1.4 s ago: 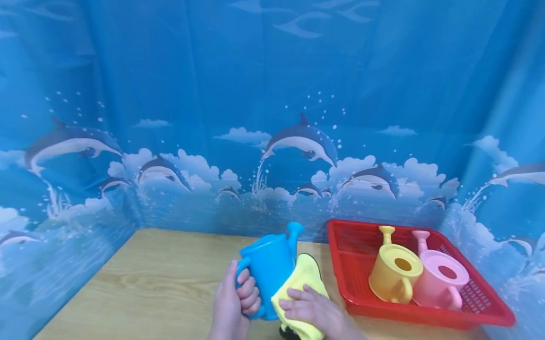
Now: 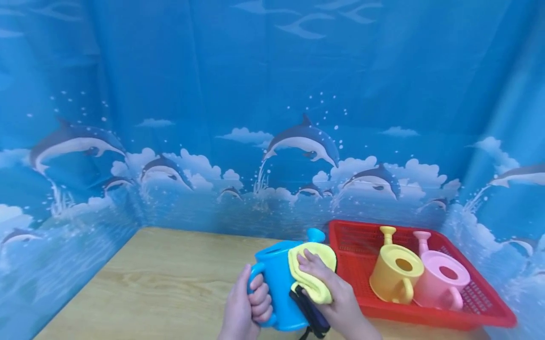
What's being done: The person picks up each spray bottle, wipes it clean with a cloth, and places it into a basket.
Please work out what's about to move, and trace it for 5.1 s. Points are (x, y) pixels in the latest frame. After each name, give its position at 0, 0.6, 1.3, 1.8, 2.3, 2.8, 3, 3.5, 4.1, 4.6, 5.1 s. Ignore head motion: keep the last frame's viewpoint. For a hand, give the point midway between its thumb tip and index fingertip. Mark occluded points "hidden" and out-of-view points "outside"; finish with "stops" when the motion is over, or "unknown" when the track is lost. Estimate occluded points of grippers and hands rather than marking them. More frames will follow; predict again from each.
blue plastic watering can: (281, 286) (279, 277) (284, 283) (283, 281) (285, 280) (278, 273) (277, 272) (292, 281) (296, 284) (294, 283) (273, 269)
yellow and dark gray cloth: (312, 280) (313, 301) (312, 266) (311, 263) (314, 271) (317, 298) (321, 308) (331, 283) (327, 244) (328, 250) (321, 287)
left hand: (248, 277) (241, 272) (250, 276) (251, 274) (247, 274) (238, 272) (237, 272) (246, 280) (252, 289) (248, 285) (226, 275)
right hand: (300, 280) (305, 328) (306, 251) (304, 243) (309, 255) (310, 283) (313, 298) (324, 267) (322, 233) (322, 243) (316, 273)

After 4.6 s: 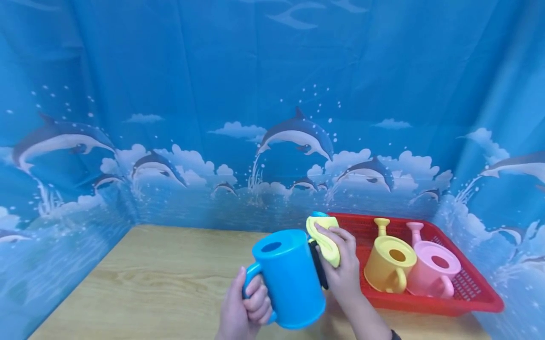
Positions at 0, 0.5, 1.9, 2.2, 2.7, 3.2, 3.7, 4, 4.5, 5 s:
blue plastic watering can: (289, 279) (268, 265) (282, 272) (281, 270) (276, 264) (270, 268) (279, 271) (283, 275) (278, 278) (272, 273)
yellow and dark gray cloth: (323, 245) (316, 281) (358, 256) (362, 254) (364, 253) (364, 253) (366, 252) (363, 253) (318, 280) (308, 285)
left hand: (243, 281) (220, 272) (253, 280) (259, 285) (269, 295) (266, 305) (272, 302) (276, 309) (283, 319) (283, 318)
right hand: (316, 237) (311, 267) (371, 239) (374, 237) (377, 237) (375, 238) (376, 238) (370, 239) (311, 267) (293, 289)

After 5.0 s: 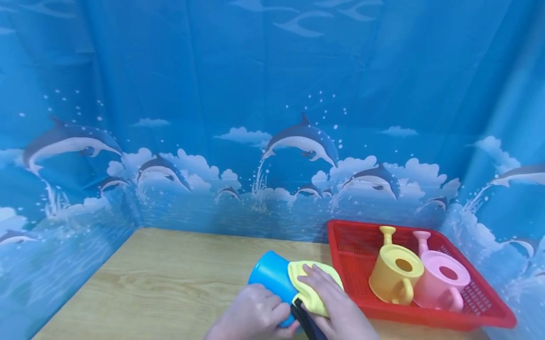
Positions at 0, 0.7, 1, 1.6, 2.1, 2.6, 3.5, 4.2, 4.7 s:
blue plastic watering can: (275, 280) (265, 281) (261, 287) (265, 284) (267, 286) (273, 297) (274, 298) (277, 299) (280, 305)
yellow and dark gray cloth: (312, 293) (287, 281) (276, 278) (294, 288) (300, 289) (282, 282) (316, 295) (310, 295) (302, 290)
left hand: (286, 327) (289, 329) (292, 334) (282, 323) (282, 320) (283, 326) (266, 315) (273, 331) (270, 327)
right hand: (297, 296) (272, 273) (264, 273) (278, 283) (283, 284) (262, 275) (295, 286) (284, 279) (274, 277)

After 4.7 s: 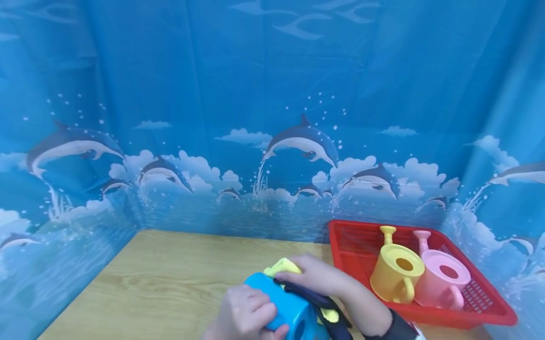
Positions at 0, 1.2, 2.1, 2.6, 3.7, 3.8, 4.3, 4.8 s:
blue plastic watering can: (282, 305) (285, 308) (269, 306) (265, 308) (257, 300) (252, 292) (246, 282) (245, 278)
yellow and dark gray cloth: (303, 290) (302, 282) (321, 309) (318, 317) (346, 309) (347, 307) (342, 298) (340, 304)
left hand: (272, 327) (270, 332) (245, 299) (243, 296) (232, 292) (230, 289) (220, 276) (221, 260)
right hand: (276, 277) (280, 272) (296, 286) (297, 318) (328, 304) (332, 297) (339, 283) (338, 294)

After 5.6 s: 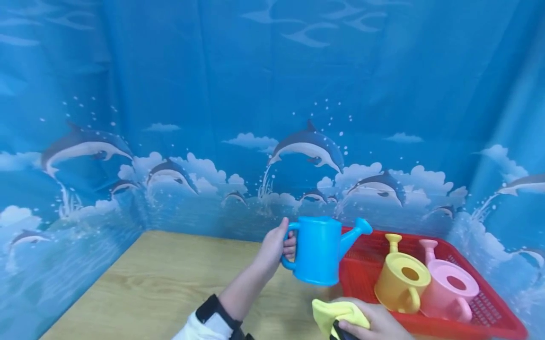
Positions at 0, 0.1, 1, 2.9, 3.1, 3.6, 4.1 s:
blue plastic watering can: (318, 250) (328, 249) (366, 245) hidden (374, 276) stops
yellow and dark gray cloth: (338, 318) (336, 319) (335, 319) (338, 331) (336, 331) (333, 306) (289, 267)
left hand: (288, 228) (301, 227) (369, 256) unknown
right hand: (334, 316) (334, 316) (332, 317) (332, 338) (334, 334) (325, 299) (284, 263)

